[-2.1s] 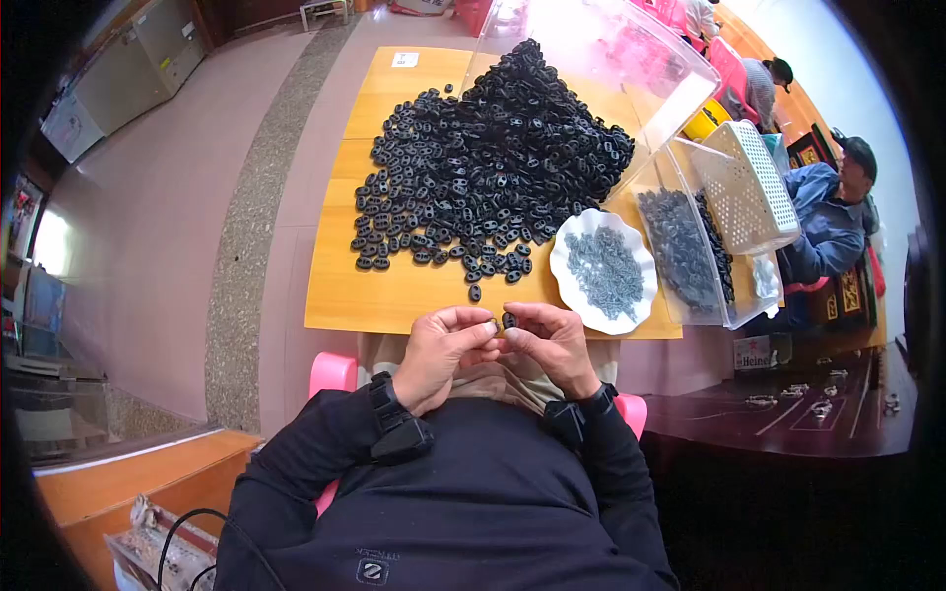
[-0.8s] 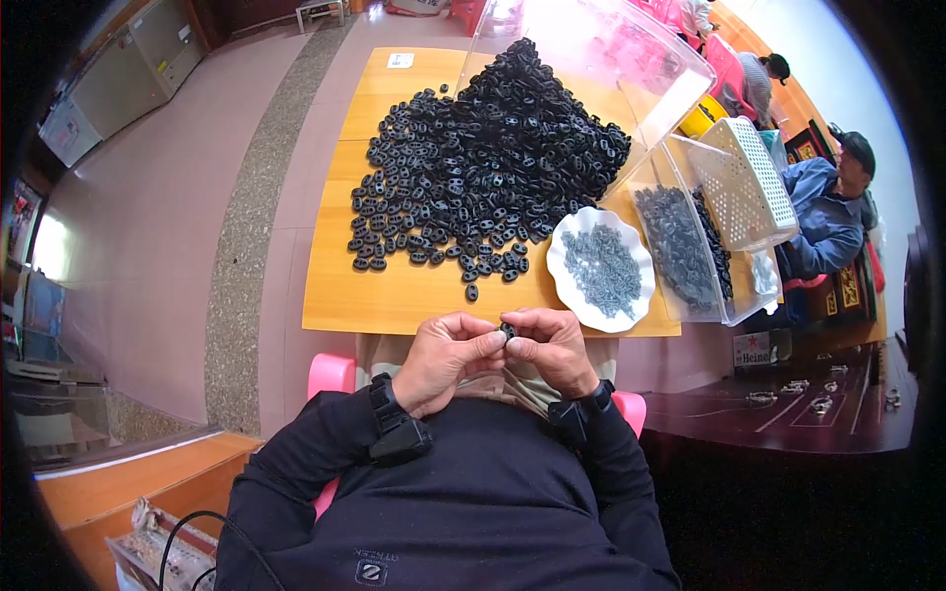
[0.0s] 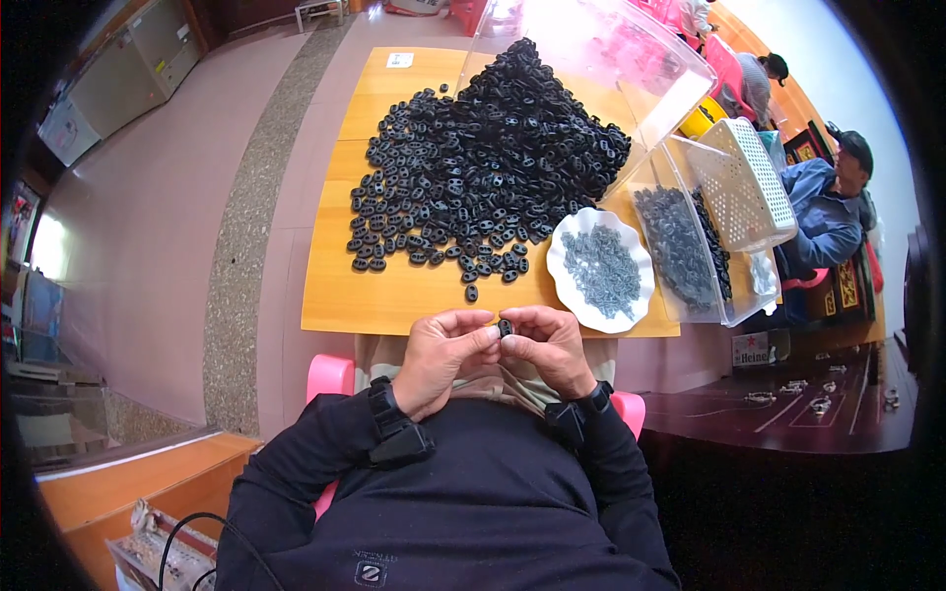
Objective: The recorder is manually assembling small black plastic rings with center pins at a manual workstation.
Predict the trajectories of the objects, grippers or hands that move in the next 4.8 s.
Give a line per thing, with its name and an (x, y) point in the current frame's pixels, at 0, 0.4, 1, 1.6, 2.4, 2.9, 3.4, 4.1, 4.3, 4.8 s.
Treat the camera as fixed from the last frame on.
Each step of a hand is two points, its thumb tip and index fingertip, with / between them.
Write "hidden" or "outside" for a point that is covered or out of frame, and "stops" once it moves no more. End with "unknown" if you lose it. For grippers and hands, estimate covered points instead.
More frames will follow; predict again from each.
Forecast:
black plastic oval ring: (506, 327) (509, 335) (512, 330) (514, 328) (760, 253) hidden hidden hidden hidden hidden
left hand: (490, 326)/(492, 324) (496, 337)/(498, 332) (499, 329)/(503, 328) (492, 322)/(507, 326) (491, 329)/(498, 329) (452, 304)/(454, 297) (429, 294)/(426, 286) stops
right hand: (508, 342)/(503, 314) (513, 349)/(506, 324) (515, 343)/(509, 316) (517, 343)/(511, 315) (757, 260)/(772, 246) (533, 306)/(534, 290) (482, 312)/(482, 295) (473, 291)/(472, 260) (460, 275)/(456, 254) (465, 268)/(467, 264)

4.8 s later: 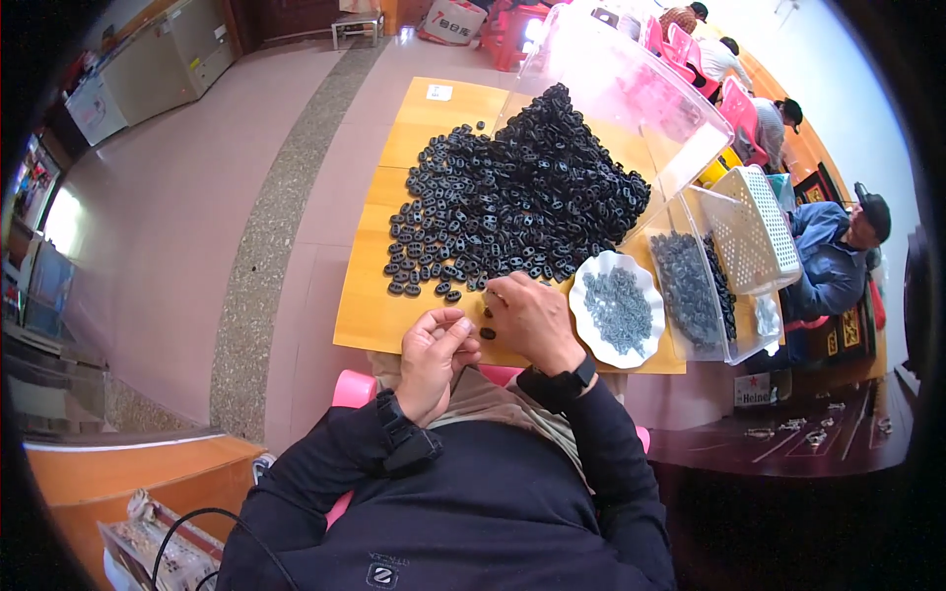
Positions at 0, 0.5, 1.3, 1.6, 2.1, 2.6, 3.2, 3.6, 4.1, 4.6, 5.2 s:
small black center pin: hidden hidden (472, 307) (483, 316) (494, 343) (494, 339) (498, 344) hidden hidden hidden hidden
left hand: (463, 320)/(462, 314) (464, 322)/(461, 315) (465, 319)/(467, 312) (474, 325)/(480, 323) (485, 340)/(487, 336) (488, 341)/(492, 334) (492, 346)/(495, 337) (555, 364)/(562, 359) (562, 356)/(567, 360) (556, 351)/(563, 358) (551, 349)/(558, 355)
right hand: (493, 299)/(495, 296) (489, 295)/(489, 285) (480, 309)/(481, 311) (491, 321)/(489, 330) (614, 318)/(620, 307) (613, 316)/(616, 315) (619, 317)/(622, 314) (579, 355)/(577, 358) (575, 357)/(573, 360) (570, 358)/(576, 356) (566, 357)/(573, 354)

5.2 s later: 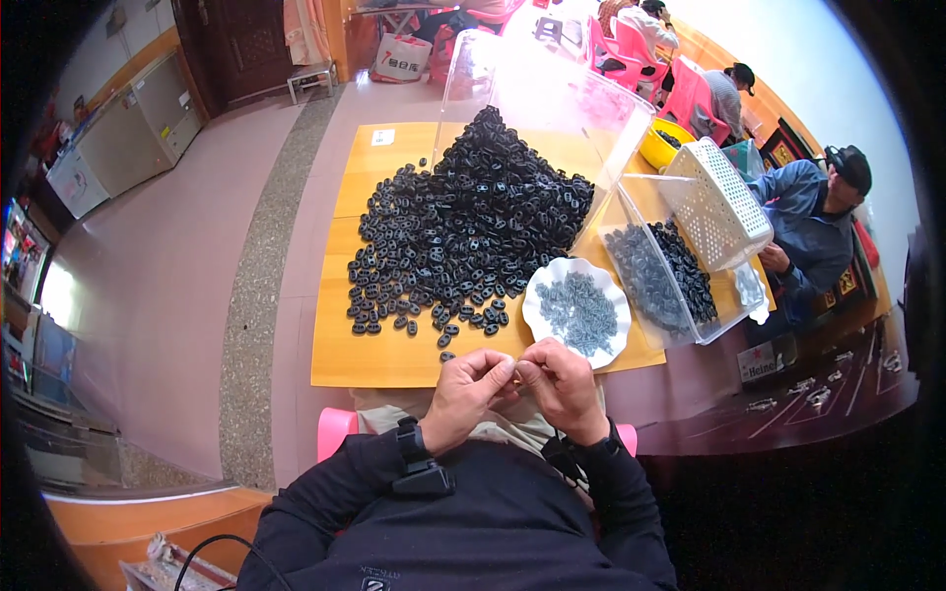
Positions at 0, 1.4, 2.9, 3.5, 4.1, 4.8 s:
right hand: (523, 369)/(529, 365) (528, 368)/(534, 371) (519, 372)/(522, 366) (512, 373)/(519, 366) (512, 368)/(518, 370) (564, 338)/(562, 327)

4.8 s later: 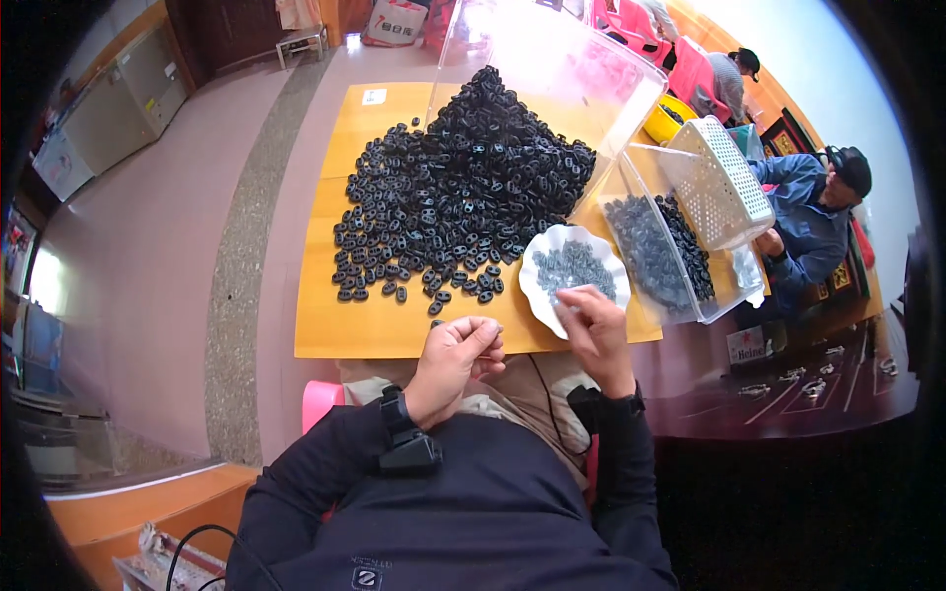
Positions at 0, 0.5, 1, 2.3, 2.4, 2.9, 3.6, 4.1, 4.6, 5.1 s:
black plastic oval ring: (436, 324) (436, 324) (436, 324) (436, 324) (436, 324) (458, 320) (485, 315) (483, 317) stops
small black center pin: hidden hidden (500, 332) (503, 343) (502, 344) (463, 327) stops
left hand: (490, 323)/(498, 336) (498, 331)/(509, 339) (495, 334)/(498, 325) (496, 344)/(501, 338) (495, 345)/(501, 337) (456, 329)/(459, 320) stops
right hand: (562, 309)/(560, 298) (513, 336)/(513, 331) (526, 324)/(523, 327) (509, 344)/(508, 344) (509, 343)/(507, 343) (501, 328)/(499, 316) (493, 321)/(495, 314) (493, 320)/(484, 308) (487, 334)/(481, 313) (489, 333)/(483, 314)

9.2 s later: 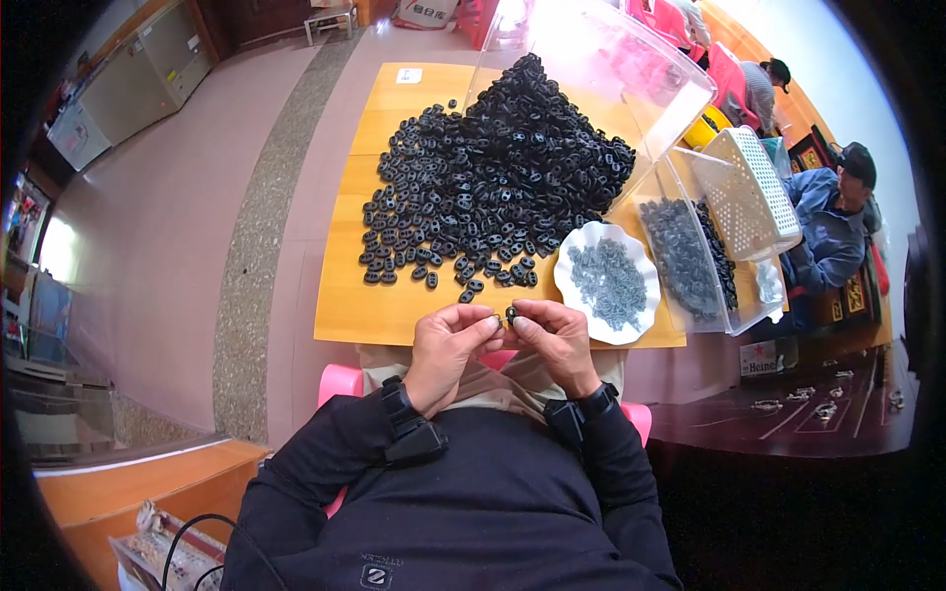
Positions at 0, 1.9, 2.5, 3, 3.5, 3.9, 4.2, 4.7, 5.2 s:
black plastic oval ring: (511, 313) (512, 315) (510, 318) (511, 320) (516, 326) (517, 326) (559, 295) hidden hidden
black plastic oval ring: (466, 297) (466, 297) (466, 297) (466, 297) (466, 297) (466, 297) (466, 297) (467, 307) (468, 317)
right hand: (521, 321)/(513, 305) (522, 326)/(514, 306) (519, 328)/(511, 308) (518, 329)/(511, 309) (524, 336)/(515, 316) (526, 337)/(517, 318) (564, 311)/(566, 290) (643, 282)/(647, 266) (475, 329)/(477, 314)

